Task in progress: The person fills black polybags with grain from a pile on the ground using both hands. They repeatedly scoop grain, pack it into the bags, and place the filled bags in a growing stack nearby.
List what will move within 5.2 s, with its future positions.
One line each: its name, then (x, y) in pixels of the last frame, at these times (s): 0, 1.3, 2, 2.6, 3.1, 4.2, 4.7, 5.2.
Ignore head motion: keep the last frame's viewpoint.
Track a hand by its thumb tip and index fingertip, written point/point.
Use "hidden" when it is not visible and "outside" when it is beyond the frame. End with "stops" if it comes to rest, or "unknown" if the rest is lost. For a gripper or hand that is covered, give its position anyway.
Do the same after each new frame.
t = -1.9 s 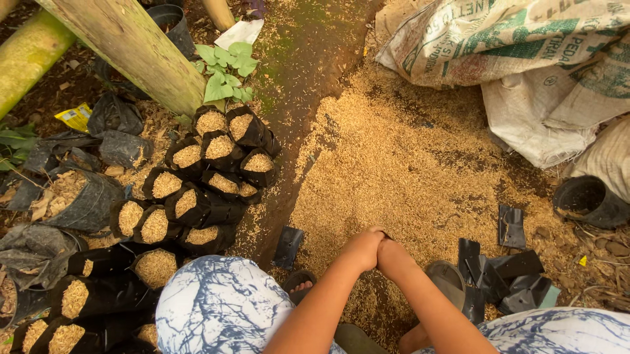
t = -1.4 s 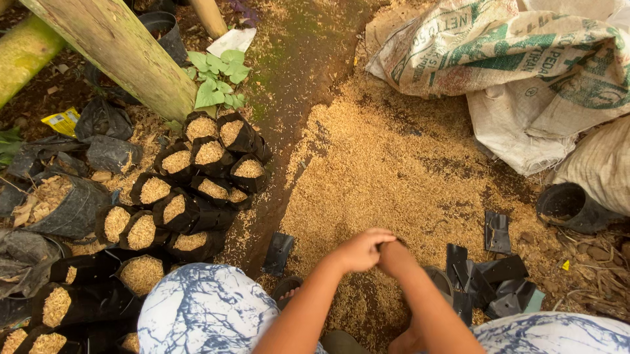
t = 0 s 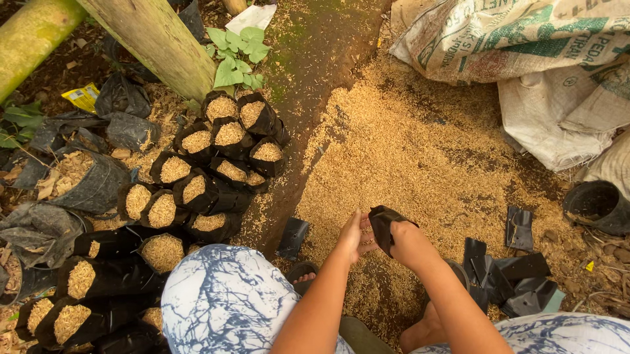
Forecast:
black plastic polybag: (386, 226) (385, 232) (361, 212) (357, 196) (361, 198) (378, 205) (364, 201) (355, 194)
left hand: (362, 204)/(375, 213) (370, 204)/(383, 211) (346, 192)/(365, 187) (340, 179)/(357, 173) (341, 183)/(360, 180) (355, 194)/(379, 191) (347, 191)/(363, 187) (333, 180)/(354, 182)
right hand: (393, 246)/(394, 238) (385, 252)/(387, 245) (399, 228)/(400, 207) (375, 252)/(355, 236) (385, 226)/(373, 201) (401, 202)/(400, 191) (387, 235)/(399, 221) (373, 217)/(376, 185)

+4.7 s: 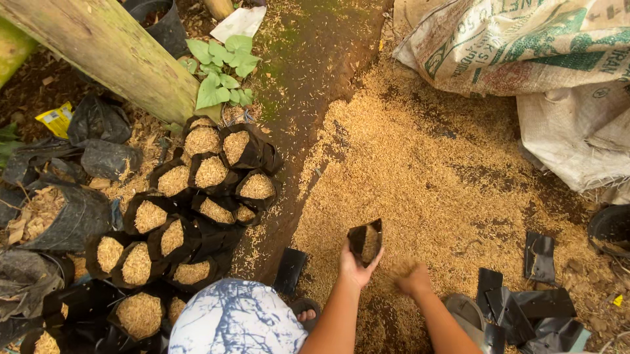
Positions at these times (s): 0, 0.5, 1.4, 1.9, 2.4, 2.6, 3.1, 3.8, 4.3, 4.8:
black plastic polybag: (366, 242) (356, 232) (380, 252) (384, 264) (404, 270) (399, 265) (389, 256) (402, 251) (389, 252) (402, 278)
left hand: (347, 231)/(365, 224) (330, 217)/(355, 216) (347, 240)/(377, 229) (357, 243)/(393, 240) (381, 250)/(409, 259) (380, 250)/(402, 253) (382, 246)/(397, 249) (369, 238)/(391, 235) (365, 239)/(388, 236) (378, 245)/(409, 254)
right hand: (392, 275)/(406, 256) (376, 255)/(380, 218) (388, 259)/(391, 236) (392, 272)/(387, 258) (415, 252)/(406, 242) (414, 250)/(412, 235) (395, 285)/(395, 275) (424, 241)/(417, 236) (415, 264)/(399, 254) (401, 264)/(395, 254)

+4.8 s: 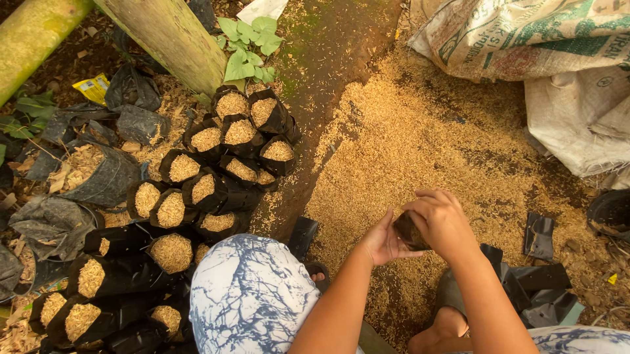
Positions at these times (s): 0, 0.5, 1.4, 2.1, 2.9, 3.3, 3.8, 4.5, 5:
black plastic polybag: (411, 230) (403, 219) (384, 199) (405, 212) (438, 190) (407, 196) (403, 197) (431, 216) (399, 200)
left hand: (389, 202)/(417, 214) (381, 194)/(407, 206) (357, 183)/(384, 191) (377, 197)/(404, 204) (392, 183)/(421, 189) (385, 199)/(400, 193) (388, 202)/(400, 201) (398, 206)/(412, 211) (365, 187)/(398, 190)
right hand: (411, 214)/(406, 206) (419, 195)/(418, 188) (397, 220)/(393, 209) (419, 219)/(415, 208) (460, 176)/(448, 167) (431, 184)/(421, 175) (426, 195)/(408, 195) (434, 195)/(420, 187) (428, 190)/(415, 179)

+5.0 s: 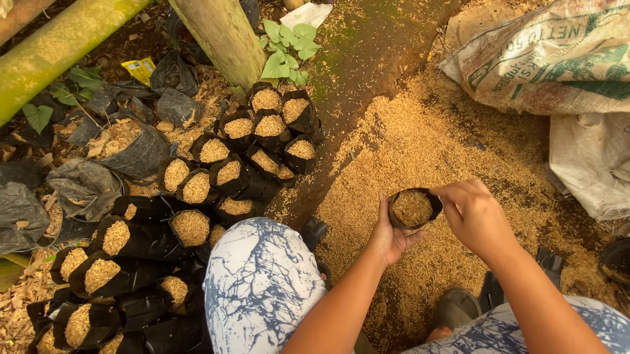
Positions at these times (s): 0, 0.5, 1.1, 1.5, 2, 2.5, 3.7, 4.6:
black plastic polybag: (413, 209) (420, 216) (429, 204) (419, 207) (418, 210) (437, 230) (414, 218) (410, 208)
left hand: (381, 193)/(413, 201) (389, 194)/(419, 207) (400, 207)/(412, 201) (393, 209)/(411, 206) (394, 210)/(410, 211) (410, 220)/(425, 224) (385, 196)/(417, 204) (396, 208)/(383, 195)
right hand: (443, 203)/(432, 191) (445, 209)/(431, 195) (456, 199)/(448, 189) (453, 204)/(437, 192) (454, 220)/(436, 210) (449, 216)/(434, 194) (439, 219)/(425, 210) (430, 199)/(426, 193)

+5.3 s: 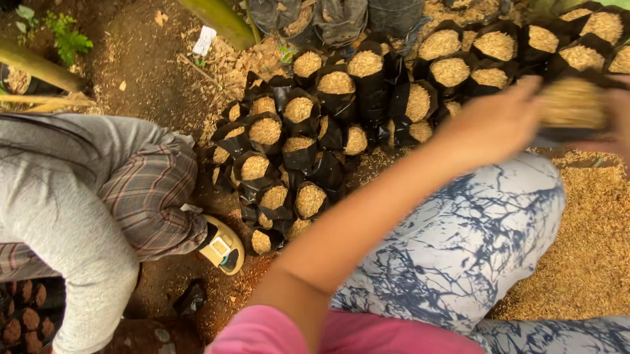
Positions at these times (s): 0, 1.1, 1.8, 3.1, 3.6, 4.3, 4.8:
black plastic polybag: (571, 110) (271, 171) (323, 164) hidden hidden hidden hidden
black plastic polybag: hidden hidden hidden (626, 222) outside outside outside
left hand: (539, 101)/(526, 82) (263, 174)/(263, 177) outside (620, 246)/(615, 228) outside outside outside
right hand: (560, 105)/(559, 88) (286, 173)/(286, 159) (598, 178)/(599, 158) outside outside outside outside

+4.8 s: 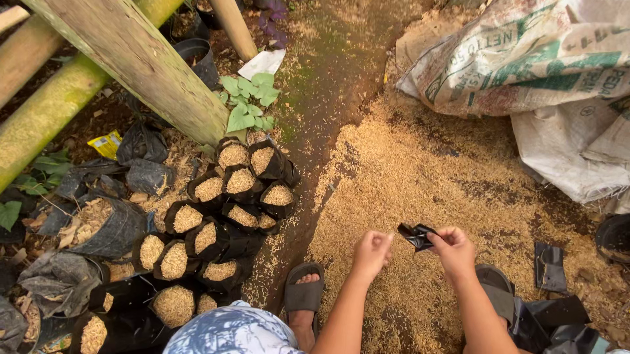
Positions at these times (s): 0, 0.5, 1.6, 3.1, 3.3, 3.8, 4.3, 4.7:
black plastic polybag: (416, 236) (395, 239) (402, 248) (407, 261) (414, 259) (401, 257) (390, 257) (387, 264)
left hand: (396, 232)/(393, 238) (395, 235)/(392, 230) (389, 251)/(398, 241) (388, 244)/(394, 250) (394, 244)/(401, 249) (384, 232)/(388, 240) (365, 230)/(381, 239) (372, 235)/(386, 242)
right hand: (427, 228)/(433, 225) (398, 247)/(399, 246) (418, 257)/(415, 246) (413, 270)/(407, 259) (415, 257)/(404, 246) (404, 262)/(395, 251) (400, 274)/(397, 267) (391, 284)/(388, 275)

